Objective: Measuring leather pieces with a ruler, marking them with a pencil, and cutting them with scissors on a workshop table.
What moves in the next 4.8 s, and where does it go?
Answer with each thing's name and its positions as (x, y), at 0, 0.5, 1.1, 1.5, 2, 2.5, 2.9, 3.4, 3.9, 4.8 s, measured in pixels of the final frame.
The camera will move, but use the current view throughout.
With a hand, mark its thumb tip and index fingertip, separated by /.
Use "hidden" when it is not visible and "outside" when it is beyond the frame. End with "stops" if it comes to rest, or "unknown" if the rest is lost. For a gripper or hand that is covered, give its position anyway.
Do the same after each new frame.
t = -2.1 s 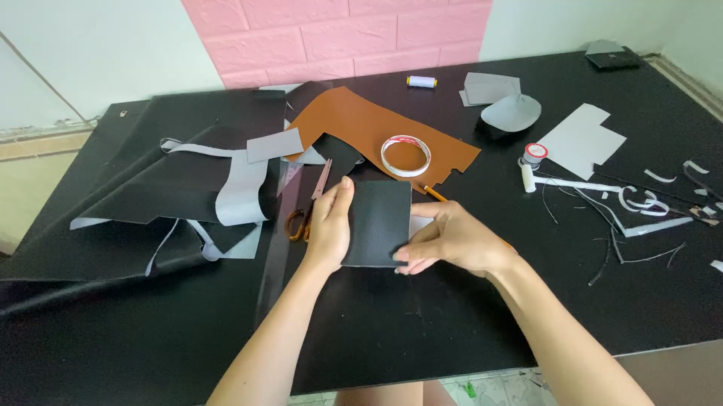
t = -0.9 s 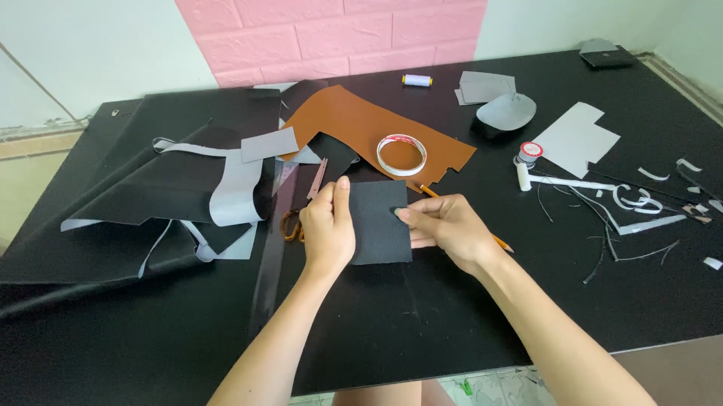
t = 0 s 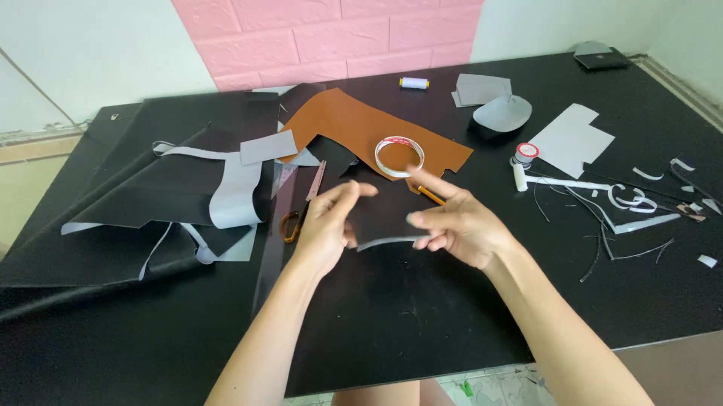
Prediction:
folded black leather piece: (386, 220) (393, 207) (385, 212) (386, 218) (383, 224) (387, 224) (393, 239) (393, 225) (398, 225) (407, 235)
left hand: (358, 184)/(373, 185) (369, 189)/(373, 185) (354, 184)/(368, 199) (354, 182)/(364, 211) (354, 187)/(366, 196) (354, 188)/(370, 194) (380, 221)/(383, 216) (383, 216)/(383, 196) (379, 222)/(390, 217) (381, 209)/(394, 212)
right hand: (415, 220)/(410, 178) (435, 179)/(411, 197) (408, 205)/(393, 216) (403, 215)/(392, 219) (403, 211)/(392, 205) (405, 204)/(395, 194) (406, 216)/(397, 202) (409, 220)/(401, 211) (409, 243)/(415, 223) (415, 208)/(415, 194)

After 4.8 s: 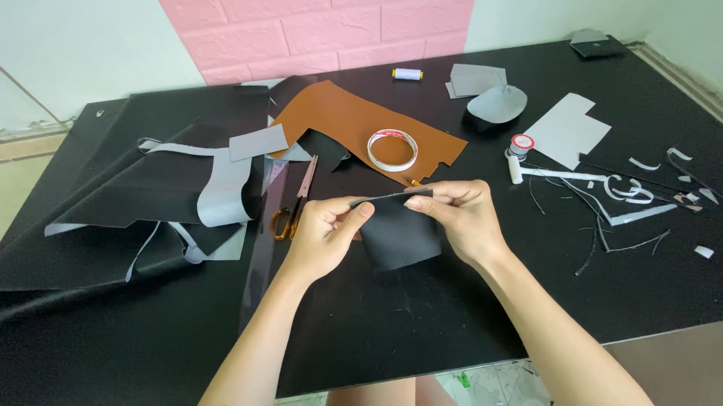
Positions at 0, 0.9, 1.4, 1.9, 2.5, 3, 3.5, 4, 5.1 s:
folded black leather piece: (400, 230) (384, 223) (385, 220) (391, 222) (401, 259) (405, 249) (405, 249) (380, 214) (370, 203)
left hand: (372, 204)/(385, 207) (357, 190)/(361, 188) (353, 193)/(362, 203) (363, 199)/(365, 201) (393, 259)/(387, 245) (391, 224)/(393, 215) (394, 235)/(398, 224) (376, 216)/(377, 209) (357, 186)/(363, 189)
right hand: (407, 202)/(407, 188) (390, 193)/(391, 185) (398, 187)/(399, 177) (405, 187)/(405, 178) (383, 218)/(373, 207) (389, 210)/(384, 197) (393, 204)/(385, 201) (414, 162)/(409, 160) (389, 224)/(385, 197)

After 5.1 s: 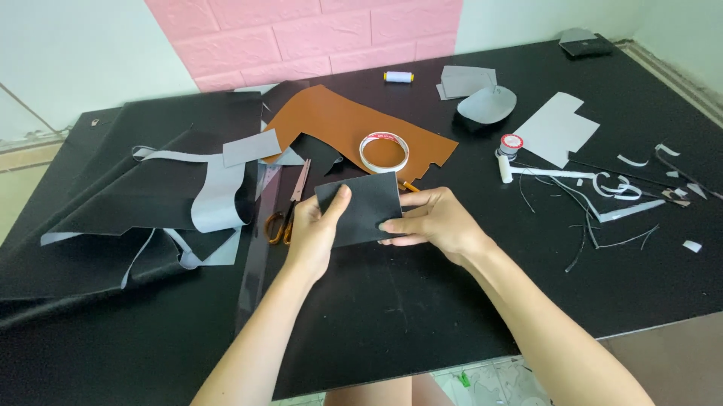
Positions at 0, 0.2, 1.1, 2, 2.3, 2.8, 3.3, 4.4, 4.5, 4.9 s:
folded black leather piece: (361, 209) (360, 209) (406, 235) (407, 230) (401, 217) (386, 224) (377, 223) (368, 210) (370, 208) (366, 192)
left hand: (349, 192)/(355, 194) (331, 178)/(343, 208) (400, 262)/(394, 228) (397, 250)/(396, 226) (384, 234)/(383, 212) (361, 214)/(364, 215) (345, 195)/(353, 223) (338, 189)/(344, 194) (340, 188)/(346, 194) (324, 188)/(335, 189)
right hand: (380, 229)/(377, 201) (378, 230)/(373, 203) (406, 217)/(405, 211) (405, 238)/(395, 214) (400, 232)/(394, 217) (389, 219)/(383, 206) (383, 213)/(377, 201) (377, 238)/(379, 221) (378, 234)/(383, 218) (351, 223)/(338, 233)

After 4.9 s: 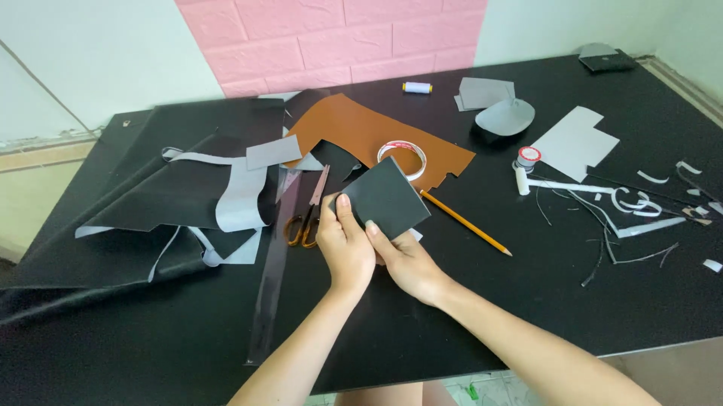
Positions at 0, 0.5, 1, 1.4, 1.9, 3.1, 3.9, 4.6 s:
folded black leather piece: (383, 200) (384, 201) (381, 208) (403, 223) (315, 180) (322, 184) (366, 209) (348, 202)
orange-handled scissors: (311, 213) (311, 213) (311, 213) (311, 213) (311, 213) (384, 200) (420, 196) (436, 193)
left hand: (342, 194)/(353, 195) (337, 195)/(352, 198) (340, 195)/(353, 200) (375, 206)/(386, 214) (276, 177)/(287, 178) (279, 171)/(293, 171) (332, 186)/(345, 192) (345, 187)/(341, 190)
right hand: (367, 229)/(354, 238) (396, 211)/(385, 213) (439, 172)/(419, 173) (420, 185)/(429, 222) (415, 212)/(403, 199) (389, 209)/(393, 184) (389, 209)/(402, 195) (402, 197)/(407, 184)

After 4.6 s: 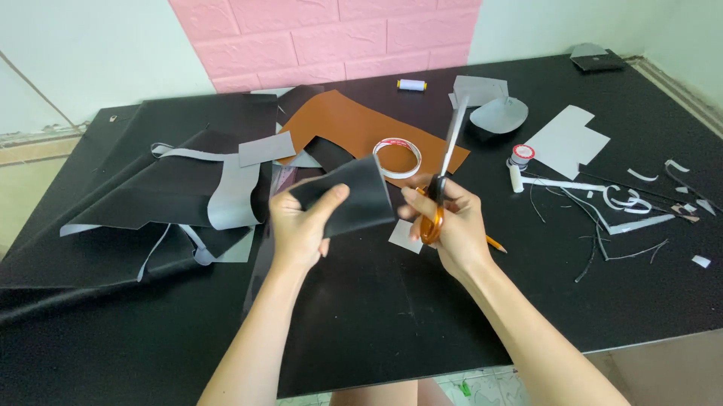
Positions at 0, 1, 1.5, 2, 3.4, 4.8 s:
folded black leather piece: (345, 197) (317, 181) (315, 179) (327, 185) (330, 186) (337, 191)
orange-handled scissors: (438, 186) (386, 231) (384, 230) (388, 229) (388, 225) (391, 222)
left hand: (342, 183)/(337, 185) (310, 174)/(309, 175) (310, 167)/(306, 171) (321, 173)/(316, 173) (327, 170)/(319, 182) (338, 174)/(329, 186)
right hand: (400, 192)/(404, 180) (373, 245)/(366, 225) (370, 247)/(365, 231) (372, 242)/(367, 223) (373, 240)/(365, 228) (376, 234)/(367, 216)

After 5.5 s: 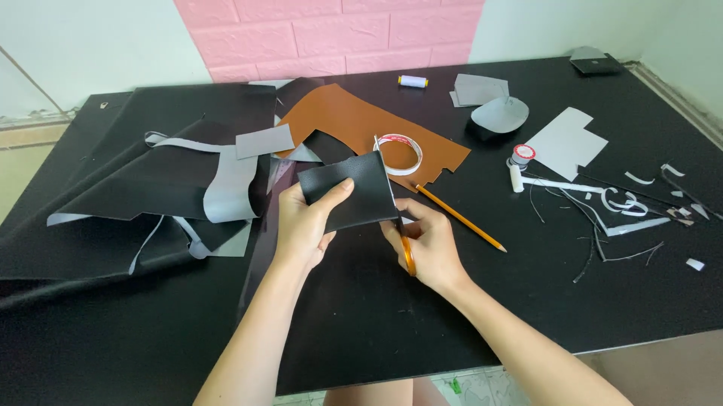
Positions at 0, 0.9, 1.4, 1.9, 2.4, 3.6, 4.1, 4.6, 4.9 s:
folded black leather piece: (349, 192) (343, 185) (329, 178) (334, 181) (325, 182) (346, 195) (371, 228) (321, 176) (345, 187)
orange-handled scissors: (399, 221) (378, 245) (363, 250) (386, 192) stops
small light grey square piece: (403, 227) (403, 227) (403, 227) (403, 227) (403, 227) hidden hidden (424, 222) (427, 226)
left hand: (354, 177)/(343, 191) (324, 171)/(332, 187) (314, 172)/(316, 167) (319, 164)/(323, 162) (313, 161)/(323, 165) (324, 166)/(334, 172) (379, 212)/(384, 211) (317, 168)/(313, 155) (341, 180)/(340, 167)
right hand: (382, 228)/(374, 209) (380, 263)/(373, 234) (384, 268)/(380, 253) (386, 200)/(386, 203) (430, 183)/(423, 182) (375, 189)/(369, 190) (372, 230)/(369, 219) (432, 231)/(442, 201) (435, 235)/(445, 194)

